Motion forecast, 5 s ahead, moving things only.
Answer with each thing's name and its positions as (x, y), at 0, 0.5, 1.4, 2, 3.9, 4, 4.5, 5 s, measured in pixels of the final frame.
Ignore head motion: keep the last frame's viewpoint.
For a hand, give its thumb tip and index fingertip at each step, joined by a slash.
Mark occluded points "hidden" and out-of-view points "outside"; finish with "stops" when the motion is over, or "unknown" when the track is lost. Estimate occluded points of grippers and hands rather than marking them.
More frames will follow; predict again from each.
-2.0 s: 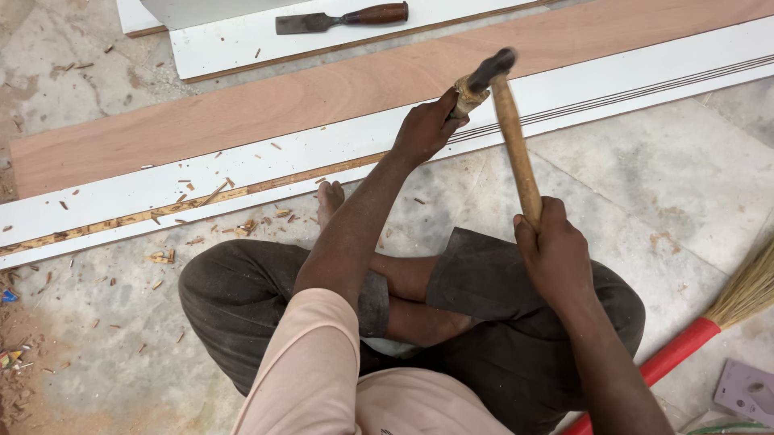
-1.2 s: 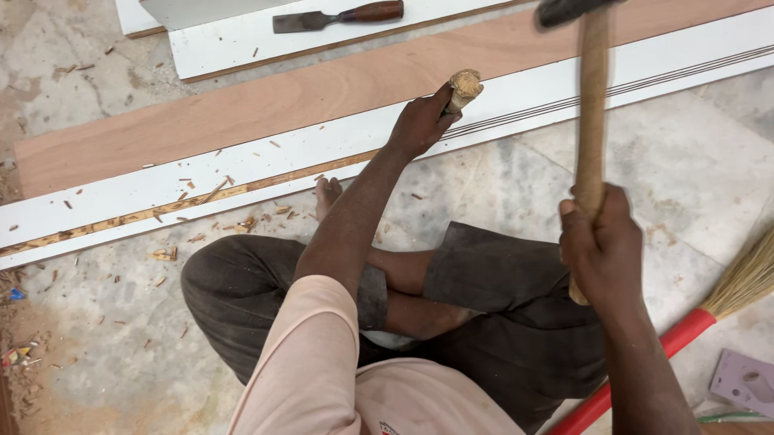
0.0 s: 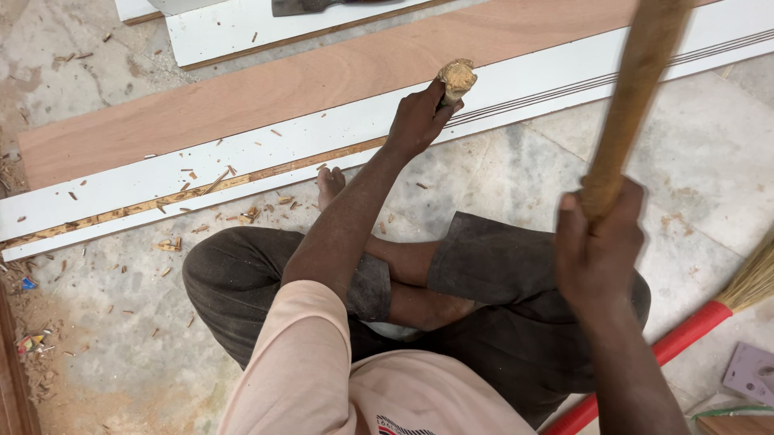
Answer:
ball-peen hammer with wooden handle: (629, 103) (558, 128) (549, 156) (530, 171) hidden hidden (269, 198) (269, 198)
narrow chisel with green taped handle: (447, 99) (457, 96) (470, 100) (420, 124) (346, 159) (339, 162) (347, 180) (329, 183)
left hand: (460, 104)/(447, 93) (464, 107)/(459, 82) (468, 114)/(471, 81) (411, 127)/(426, 111) (394, 173)/(393, 166) (389, 170)/(390, 156) (375, 187)/(355, 171) (361, 168)/(348, 130)
right hand: (569, 193)/(594, 182) (532, 192)/(546, 188) (533, 193)/(532, 198) (548, 194)/(545, 192) unknown

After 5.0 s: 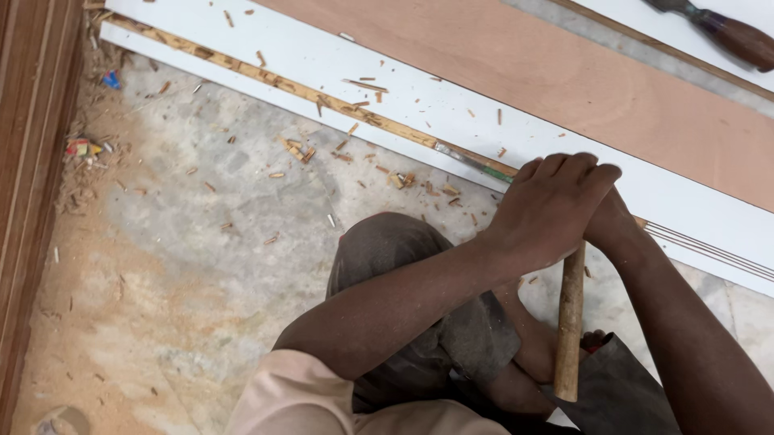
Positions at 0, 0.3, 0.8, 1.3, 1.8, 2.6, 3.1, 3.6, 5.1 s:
narrow chisel with green taped handle: (499, 174) (472, 178) (500, 179) (488, 178) (487, 174) (467, 167) (422, 149) (408, 143) (403, 133)
left hand: (579, 216)/(609, 169) (606, 206)/(632, 170) (617, 223)/(619, 190) (622, 229)/(619, 199) (623, 236)/(619, 205) (639, 248)/(632, 220) (655, 242)/(645, 211) (664, 234)/(655, 203) (290, 132)/(270, 110)
right hand: (547, 196)/(555, 187) (497, 181)/(490, 167) (513, 190)/(507, 180) (515, 202)/(497, 181) (510, 195)/(493, 179) (466, 170)/(485, 176) (448, 169)/(424, 149) (412, 148)/(424, 151) (428, 152)/(400, 130)

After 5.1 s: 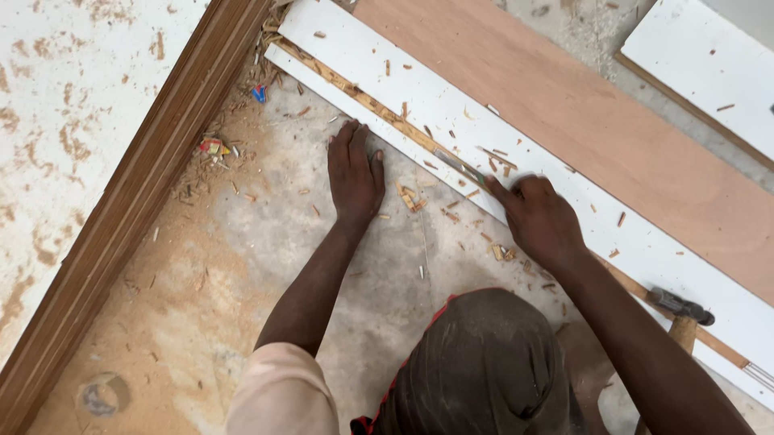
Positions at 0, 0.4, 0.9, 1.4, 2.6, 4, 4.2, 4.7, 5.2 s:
narrow chisel with green taped handle: (489, 182) (412, 135) (476, 195) (484, 179) (422, 131) (354, 75) (396, 114) (419, 115) (393, 105)
left hand: (377, 153)/(365, 128) (382, 152)/(370, 127) (386, 152)/(373, 127) (386, 154)/(374, 129) (392, 158)/(381, 130) (389, 159)/(385, 144) (390, 162)/(387, 140) (398, 159)/(389, 133) (389, 156)/(386, 134)
right hand: (509, 207)/(488, 179) (441, 163)/(423, 138) (490, 227)/(487, 188) (501, 204)/(492, 181) (436, 149)/(414, 126) (376, 104)/(352, 73) (400, 131)/(380, 102) (436, 138)/(415, 114) (418, 133)/(398, 110)

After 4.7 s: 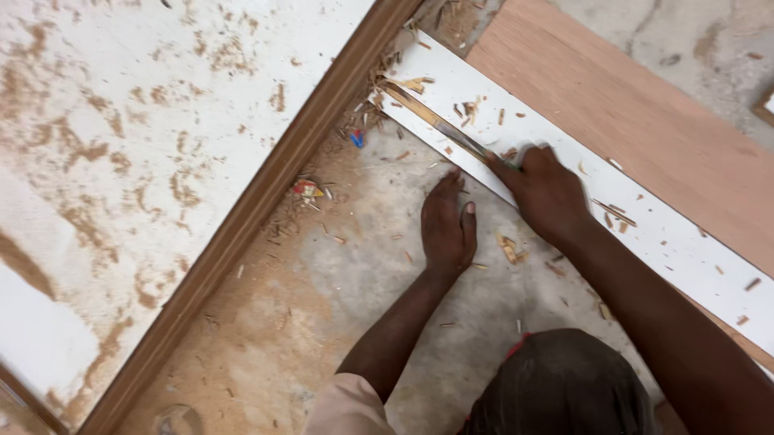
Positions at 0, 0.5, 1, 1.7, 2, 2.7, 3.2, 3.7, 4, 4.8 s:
narrow chisel with green taped handle: (493, 160) (464, 148) (488, 164) (569, 235) (561, 231) (499, 179) (537, 205) (599, 250) (585, 248) (582, 244)
left hand: (470, 206)/(461, 179) (460, 203)/(457, 180) (454, 197)/(455, 174) (446, 198)/(446, 175) (448, 200)/(450, 175) (452, 202)/(457, 178) (452, 198)/(455, 176) (448, 199)/(449, 174) (445, 198)/(446, 174) (440, 192)/(442, 170)
right hand: (511, 184)/(488, 158) (490, 176)/(468, 153) (513, 198)/(488, 171) (592, 262)/(571, 235) (579, 259)/(561, 231) (516, 204)/(496, 175) (544, 227)/(525, 204) (616, 277)/(591, 248) (594, 274)/(578, 249) (605, 273)/(579, 248)

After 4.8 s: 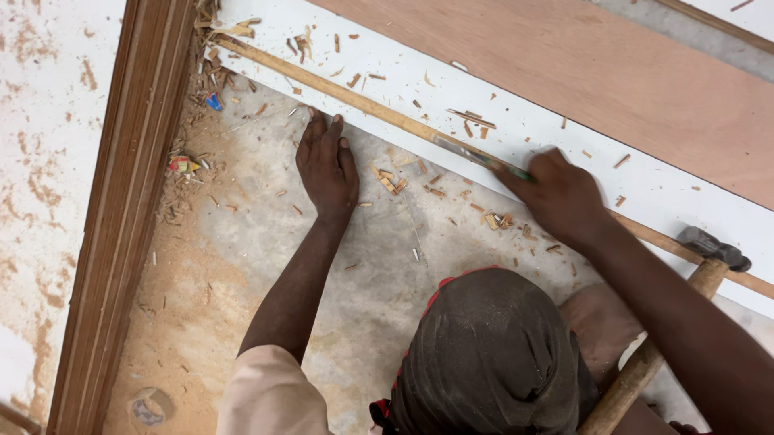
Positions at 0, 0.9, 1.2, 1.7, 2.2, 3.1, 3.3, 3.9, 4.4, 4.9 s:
narrow chisel with green taped handle: (498, 166) (426, 128) (574, 198) (616, 210) (599, 212) (541, 182) (555, 186) (408, 104) (380, 83) (351, 68)
left hand: (342, 141)/(337, 116) (340, 138)/(335, 116) (336, 137)/(332, 118) (340, 141)/(335, 119) (344, 139)/(339, 119) (348, 138)/(342, 115) (347, 137)/(343, 114) (350, 131)/(345, 106) (355, 125)/(349, 99) (358, 125)/(353, 100)
right hand: (526, 190)/(495, 169) (463, 153)/(428, 128) (591, 224)/(558, 197) (652, 253)/(621, 215) (625, 243)/(601, 218) (564, 204)/(541, 184) (579, 212)/(553, 187) (441, 128)/(410, 104) (414, 109)/(384, 84) (382, 91)/(357, 68)

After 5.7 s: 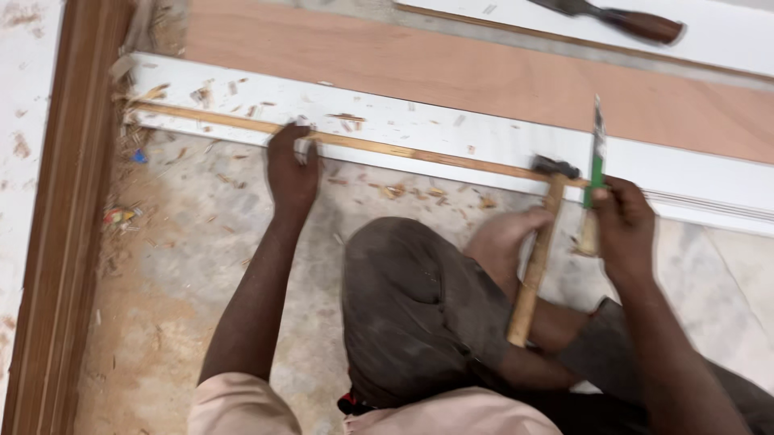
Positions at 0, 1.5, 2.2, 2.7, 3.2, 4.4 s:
ball-peen hammer with wooden handle: (539, 251) (769, 233) (746, 208) (730, 199) (761, 180) (660, 224)
narrow chisel with green taped handle: (595, 181) outside outside outside outside (654, 136)
left hand: (319, 149)/(309, 131) outside outside outside/(769, 157) outside (674, 147)/(669, 125)
right hand: (592, 188)/(592, 179) outside (614, 361)/(645, 345) (702, 336)/(730, 315) outside (656, 249)/(645, 242)

